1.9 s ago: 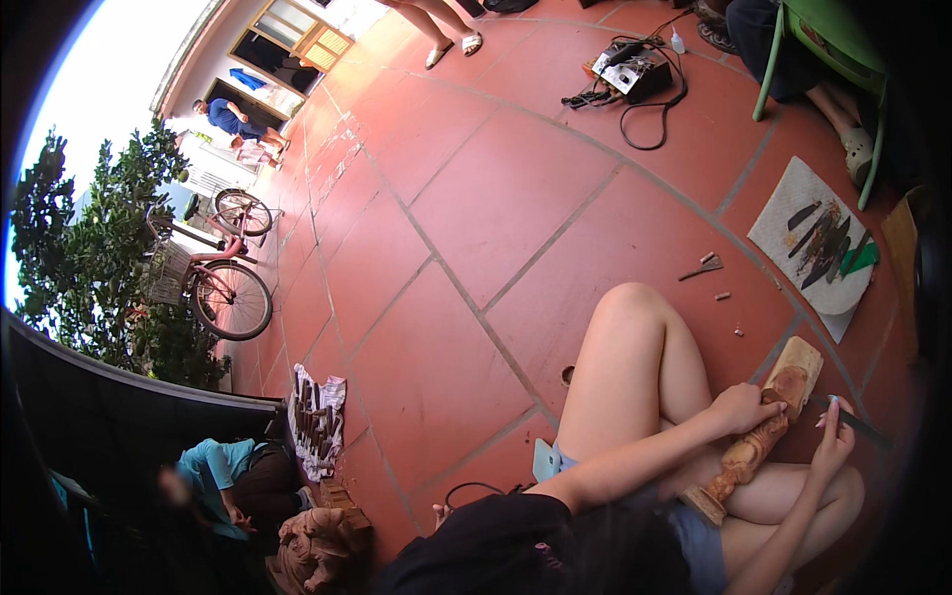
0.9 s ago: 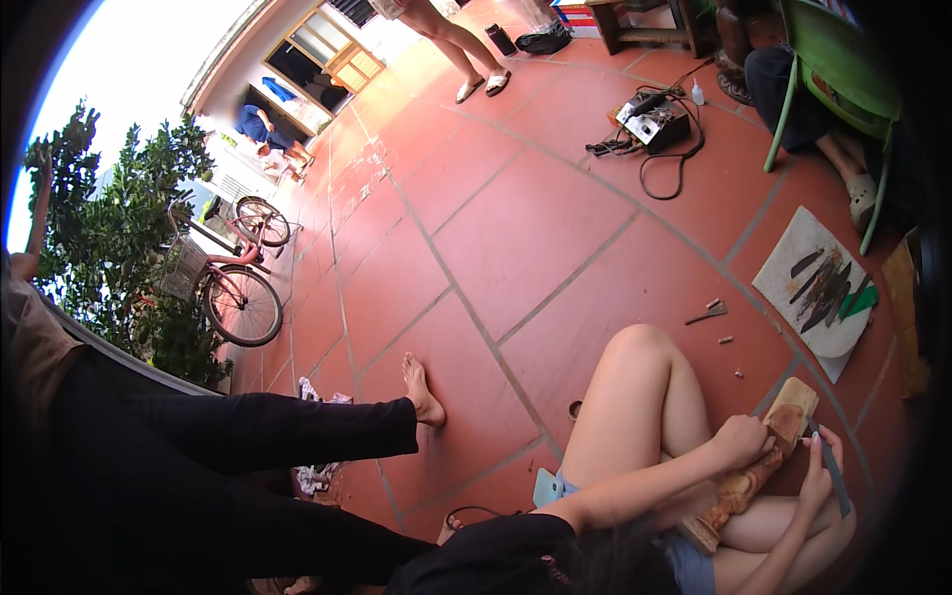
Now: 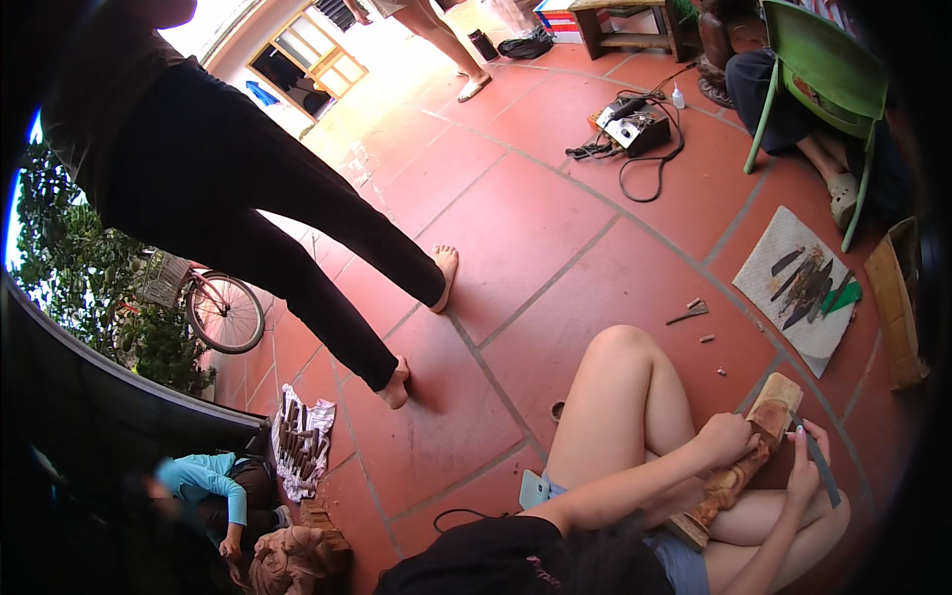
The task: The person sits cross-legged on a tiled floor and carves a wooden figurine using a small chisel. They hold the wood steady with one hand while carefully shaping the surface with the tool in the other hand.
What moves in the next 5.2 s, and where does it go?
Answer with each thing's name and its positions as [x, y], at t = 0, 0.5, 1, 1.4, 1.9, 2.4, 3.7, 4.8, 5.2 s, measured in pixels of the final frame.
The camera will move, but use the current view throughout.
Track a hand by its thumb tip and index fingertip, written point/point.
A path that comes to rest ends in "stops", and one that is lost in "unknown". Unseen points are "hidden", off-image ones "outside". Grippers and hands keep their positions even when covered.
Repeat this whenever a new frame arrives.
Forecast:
long flat metal chisel: [818, 457] [816, 455] [816, 458] [814, 456] [815, 457] [815, 462] [794, 471] [754, 489] [751, 493]
left hand: [756, 435]/[733, 443] [751, 432]/[730, 444] [736, 439]/[736, 431] [735, 443]/[738, 433] [736, 439]/[740, 428] [741, 430]/[728, 429] [734, 498]/[736, 451] [743, 496]/[737, 454] [743, 496]/[738, 454]
right hand: [804, 432]/[806, 425] [803, 431]/[805, 424] [802, 433]/[805, 425] [801, 433]/[804, 426] [800, 433]/[803, 426] [801, 433]/[803, 428] [773, 452]/[774, 446] [755, 464]/[760, 454] [750, 470]/[759, 458]

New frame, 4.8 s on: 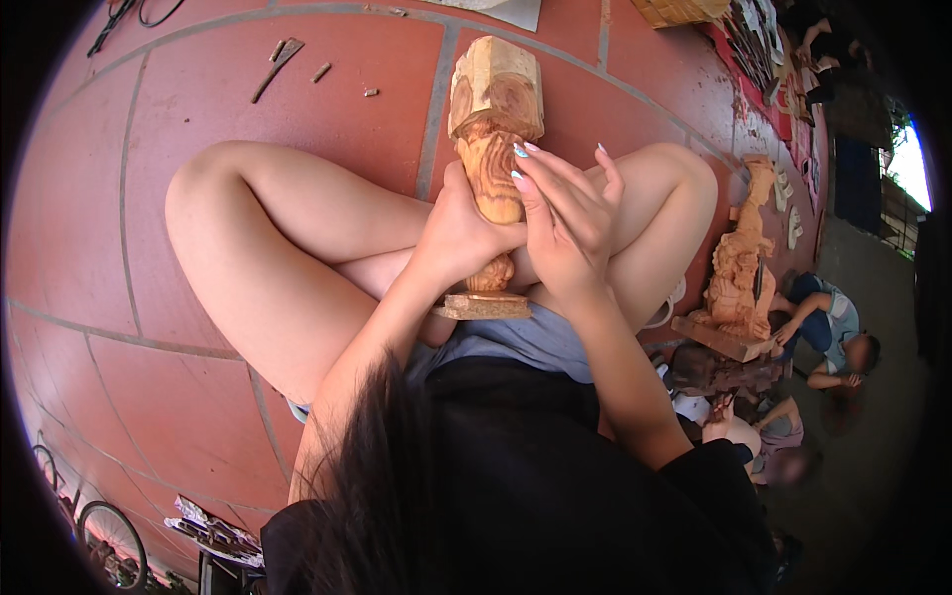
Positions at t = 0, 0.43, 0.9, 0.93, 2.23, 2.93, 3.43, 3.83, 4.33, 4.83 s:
carved wooden figurine with block base: [494, 176] [494, 175] [493, 174] [492, 174] [513, 166] [499, 174] stops
long flat metal chisel: [553, 213] [552, 220] [563, 231] [559, 232] [596, 239] [654, 176] [656, 190] [650, 194] [649, 196] [633, 185]
left hand: [538, 221]/[478, 172] [538, 222]/[480, 171] [536, 223]/[477, 170] [535, 223]/[476, 170] [542, 220]/[485, 163] [493, 122]/[465, 162] [509, 133]/[490, 120] [519, 141]/[489, 128] [483, 132]/[469, 127] [486, 130]/[476, 130]
right hand: [523, 178]/[522, 161] [522, 189]/[524, 167] [523, 185]/[524, 163] [521, 189]/[522, 167] [550, 200]/[543, 173] [625, 143]/[614, 124] [616, 149]/[614, 134] [606, 154]/[606, 139] [603, 155]/[597, 139] [598, 155]/[589, 136]

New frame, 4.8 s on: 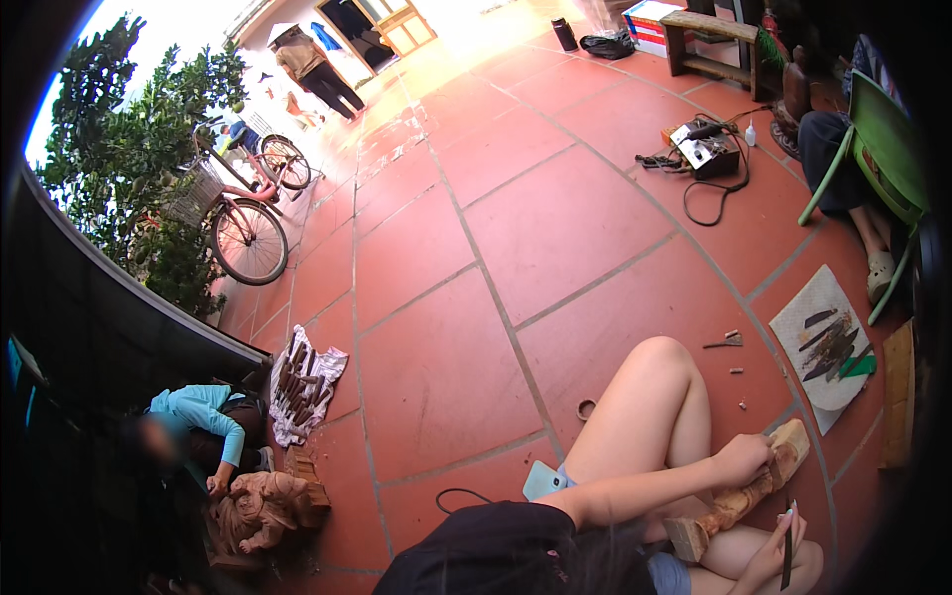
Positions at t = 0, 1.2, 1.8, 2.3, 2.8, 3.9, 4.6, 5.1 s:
long flat metal chisel: [787, 543] [791, 549] [786, 545] [818, 510] [803, 527] [791, 537] [794, 533] [799, 529]
left hand: [762, 470]/[758, 466] [760, 455]/[767, 482] [748, 515]/[754, 470] [733, 522]/[741, 474] [737, 515]/[746, 469] unknown
right hand: [789, 515]/[794, 505] [792, 521]/[794, 509] [789, 520]/[797, 513] [818, 486]/[800, 489] [795, 494]/[789, 504] [789, 500]/[782, 511] [791, 498]/[784, 506] [794, 495]/[785, 503]

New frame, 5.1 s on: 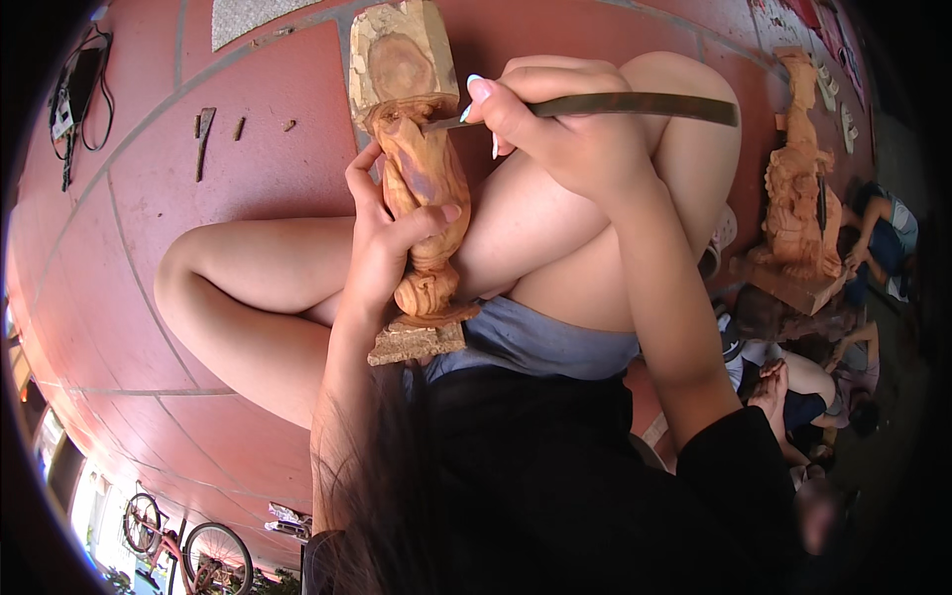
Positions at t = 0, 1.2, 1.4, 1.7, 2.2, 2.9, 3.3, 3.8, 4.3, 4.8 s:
long flat metal chisel: [585, 104] [563, 68] [556, 53] [546, 53] [565, 60] [579, 72] [578, 82] stops
right hand: [471, 94]/[486, 113] [480, 59]/[474, 97] [481, 49]/[475, 88] [485, 45]/[474, 83] [479, 57]/[475, 98] [480, 65]/[477, 104] stops

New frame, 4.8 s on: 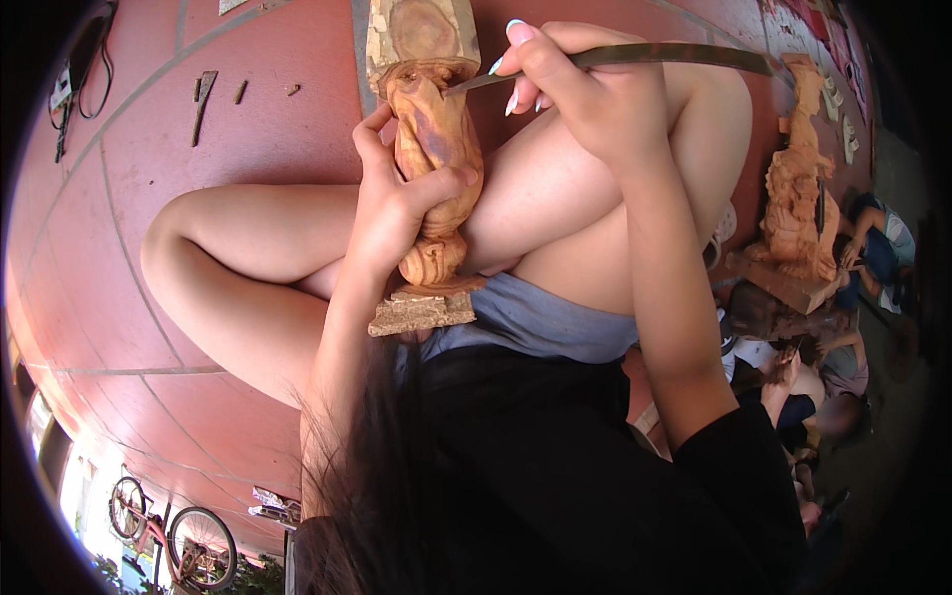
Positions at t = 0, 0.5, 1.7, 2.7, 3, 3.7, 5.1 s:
carved wooden figurine with block base: [436, 144] [431, 141] [426, 185] [425, 182] [423, 181] [424, 177] [421, 170]
long flat metal chisel: [604, 55] [539, 56] [534, 45] [519, 45] [521, 40] [520, 37] [587, 30]
left hand: [468, 173]/[398, 116] [465, 172]/[398, 112] [476, 225]/[437, 154] [475, 221]/[438, 149] [474, 219]/[436, 151] [468, 218]/[439, 153] [426, 135]/[426, 146]
right hand: [509, 33]/[502, 68] [517, 19]/[508, 67] [489, 55]/[480, 88] [475, 60]/[469, 88] [475, 57]/[468, 82] [473, 60]/[465, 74] [475, 62]/[484, 52]

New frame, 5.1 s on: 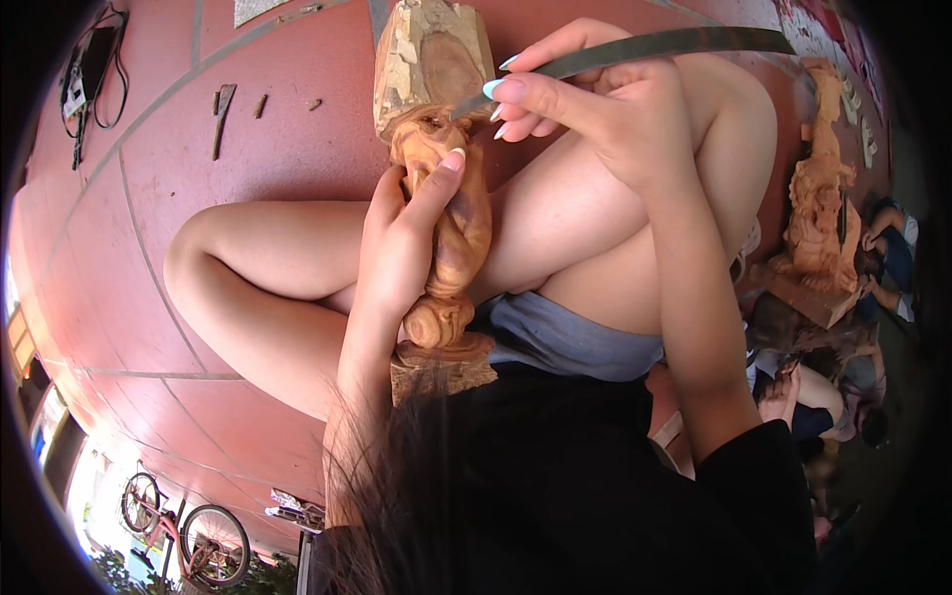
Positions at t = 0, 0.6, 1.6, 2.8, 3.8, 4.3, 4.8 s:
carved wooden figurine with block base: [448, 190] [458, 183] [448, 194] [467, 189] stops
long flat metal chisel: [617, 52] [617, 51] [609, 67] [605, 220] [612, 226] [633, 222] [619, 219]
left hand: [452, 156]/[452, 164] [481, 196]/[421, 159] [435, 238]/[431, 175] [490, 225]/[463, 158] stops
right hand: [503, 87]/[511, 74] [505, 70]/[501, 84] [493, 110]/[476, 111] [542, 179]/[549, 173] [548, 181]/[554, 179] stops

